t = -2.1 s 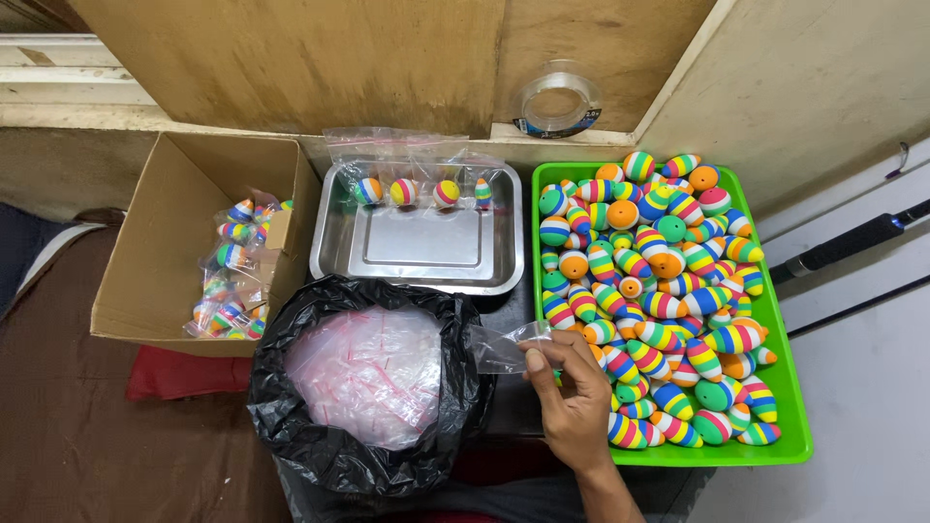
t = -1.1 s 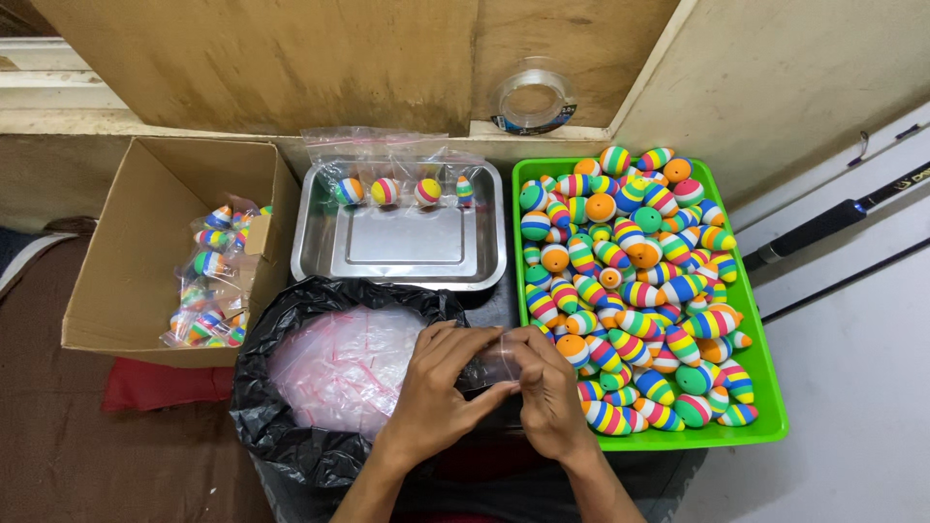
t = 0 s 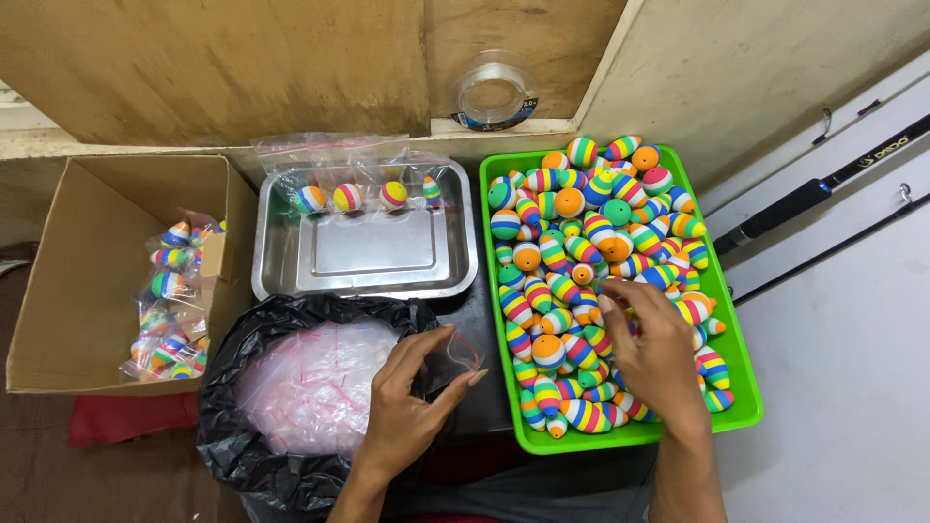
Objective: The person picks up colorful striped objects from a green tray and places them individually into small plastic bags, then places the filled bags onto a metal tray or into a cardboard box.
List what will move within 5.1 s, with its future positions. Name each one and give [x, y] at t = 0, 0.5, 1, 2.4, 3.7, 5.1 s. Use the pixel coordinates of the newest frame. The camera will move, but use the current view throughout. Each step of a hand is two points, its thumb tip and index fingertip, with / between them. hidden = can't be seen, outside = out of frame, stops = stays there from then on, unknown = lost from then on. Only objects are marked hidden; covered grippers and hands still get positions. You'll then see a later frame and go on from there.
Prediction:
small clear zip bag: [452, 359] [458, 354] [465, 354] [443, 327] [448, 336] [444, 356]
small striped float: hidden hidden hidden [432, 336] [448, 342] [443, 365]
left hand: [474, 374]/[453, 331] [478, 370]/[455, 325] [485, 372]/[460, 330] [462, 340]/[438, 298] [450, 349]/[456, 328] [436, 340]/[440, 332]
right hand: [603, 302]/[599, 283] [583, 293]/[578, 266] [562, 300]/[572, 274] [452, 346]/[442, 323] [469, 327]/[464, 324] [468, 334]/[464, 317]

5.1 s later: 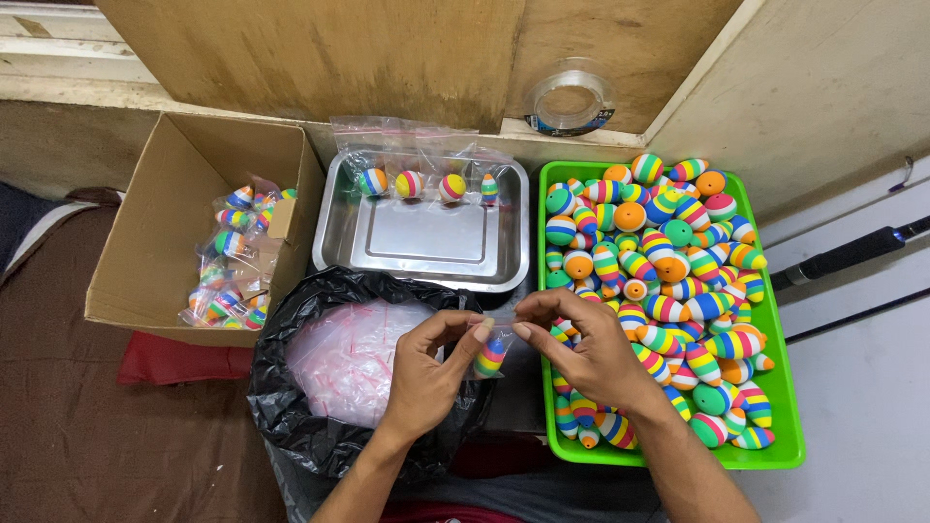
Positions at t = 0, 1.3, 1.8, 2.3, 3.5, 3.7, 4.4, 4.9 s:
small clear zip bag: [493, 347] [499, 354] [492, 352] [506, 278] hidden hidden [482, 196] [496, 192]
small striped float: [491, 356] [499, 363] [489, 358] [508, 283] hidden hidden hidden [494, 198]
left hand: [487, 330]/[490, 324] [490, 338]/[493, 339] [477, 342]/[484, 342] [383, 392]/[390, 373] [334, 426]/[347, 412] [333, 424]/[348, 409] [348, 429]/[361, 410] [402, 460]/[410, 443]
right hand: [520, 329]/[517, 312] [509, 343]/[509, 344] [510, 346]/[510, 336] [529, 273]/[517, 263] [483, 206]/[478, 202] [483, 202]/[481, 200] [473, 223]/[477, 208] [405, 324]/[403, 308]

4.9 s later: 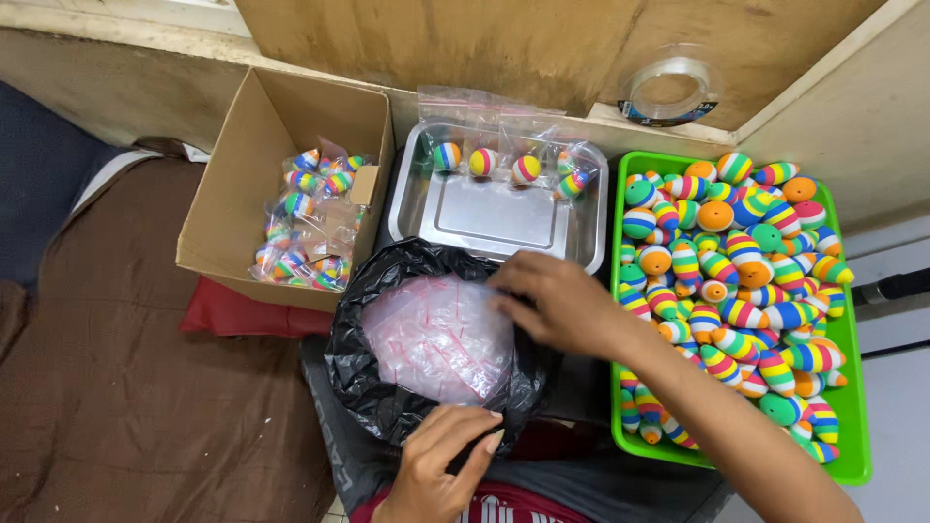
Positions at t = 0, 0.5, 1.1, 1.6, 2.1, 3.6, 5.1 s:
larger clear zip bag: hidden hidden [487, 325] [541, 290] [573, 280] [566, 287] [578, 291]
left hand: [492, 437]/[500, 422] [492, 440]/[499, 423] [468, 359]/[472, 343] [554, 293]/[532, 251] [577, 273]/[574, 266] [554, 269]/[559, 286] [557, 277]/[561, 265]
right hand: [494, 304]/[489, 288] [461, 356]/[458, 346] [530, 309]/[524, 301] [595, 269]/[585, 253] [610, 257]/[603, 247] [594, 260]/[600, 285] [601, 285]/[598, 287]

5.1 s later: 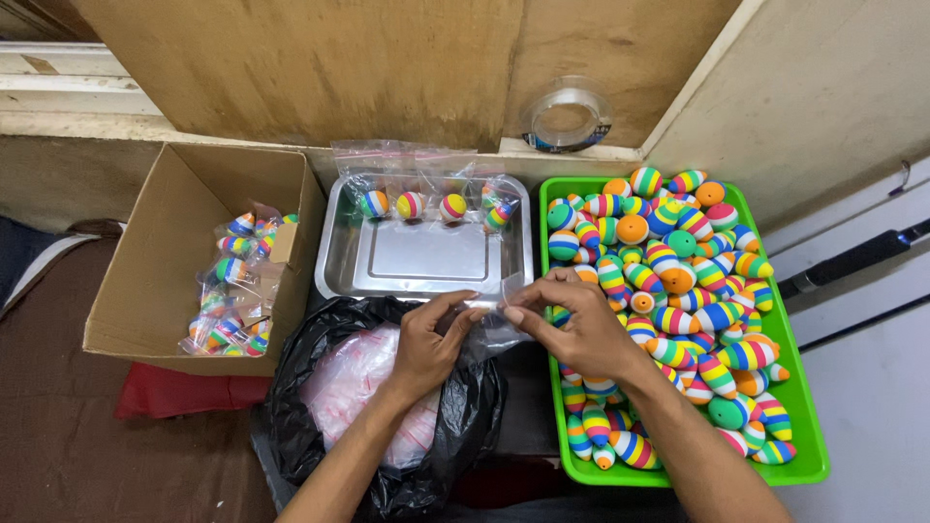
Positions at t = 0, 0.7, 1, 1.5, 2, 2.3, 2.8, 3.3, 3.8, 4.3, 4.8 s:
larger clear zip bag: [493, 320] [512, 311] [512, 303] [491, 289] [458, 301] [467, 301] [469, 307] [477, 324] [483, 335] [481, 334] [510, 302]
large striped float with orange end: [562, 244] [562, 244] [562, 244] [562, 244] [562, 244] [562, 244] [559, 246] [560, 245] [518, 271] [482, 335] [504, 311]
left hand: [475, 309]/[478, 296] [538, 349]/[512, 257] [539, 317]/[519, 258] [520, 298]/[496, 249] [440, 262]/[495, 251] [455, 264]/[497, 252] [450, 264]/[505, 260] [466, 274]/[522, 282] [477, 288]/[525, 307] [478, 295]/[518, 310] [500, 310]/[524, 292]
right hand: [508, 311]/[506, 313] [523, 295]/[517, 299] [512, 309]/[508, 293] [547, 274]/[538, 268] [631, 223]/[617, 221] [581, 232]/[578, 219] [557, 258]/[557, 229] [560, 265]/[564, 223] [531, 282]/[533, 243] [506, 315]/[502, 294] [534, 291]/[524, 287]

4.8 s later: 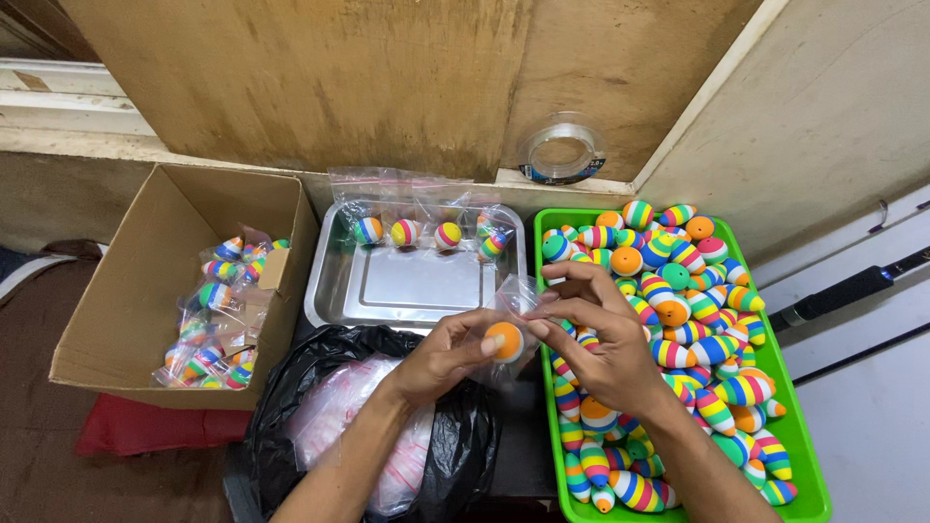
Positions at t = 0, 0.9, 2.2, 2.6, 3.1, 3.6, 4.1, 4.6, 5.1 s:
large striped float with orange end: [503, 341] [512, 343] [495, 352] [498, 353] [498, 353] [505, 356] [502, 360] [508, 356] [498, 355]
left hand: [499, 339]/[522, 322] [523, 356]/[518, 305] [485, 303]/[490, 300] [487, 305]/[489, 302] [485, 304]/[492, 301] [494, 313]/[493, 309] [501, 319]/[499, 316] [503, 318]/[507, 318] [487, 312]/[491, 314]
right hand: [536, 320]/[525, 316] [549, 303]/[552, 257] [536, 305]/[526, 300] [539, 305]/[531, 306] [535, 308]/[530, 307] [528, 310]/[523, 313] [516, 317]/[512, 318] [512, 320]/[509, 320] [508, 322]/[505, 316]

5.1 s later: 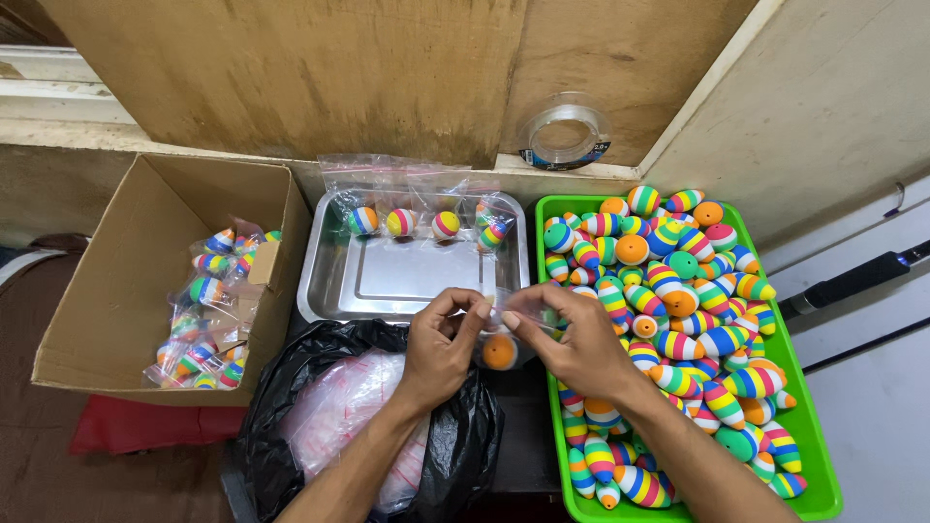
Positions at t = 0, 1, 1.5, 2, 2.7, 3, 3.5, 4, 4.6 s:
larger clear zip bag: [501, 333] [501, 331] [503, 337] [526, 298] [530, 276] [537, 275] [533, 291] [479, 357] [273, 255]
large striped float with orange end: [498, 352] [501, 348] [501, 353] [518, 327] [521, 310] [529, 304] [530, 321] [476, 387] [272, 301]
left hand: [486, 307]/[490, 309] [490, 307]/[488, 303] [495, 309]/[496, 304] [521, 340]/[516, 304] [494, 309]/[500, 299] [495, 311]/[494, 291] [508, 426]/[478, 331] [458, 413]/[461, 366] [271, 311]/[264, 275]
right hand: [508, 317]/[505, 311] [525, 309]/[522, 312] [528, 314]/[526, 318] [562, 275]/[557, 274] [564, 266]/[560, 257] [579, 263]/[578, 253] [584, 277]/[579, 270] [529, 326]/[519, 318] [491, 311]/[479, 295]

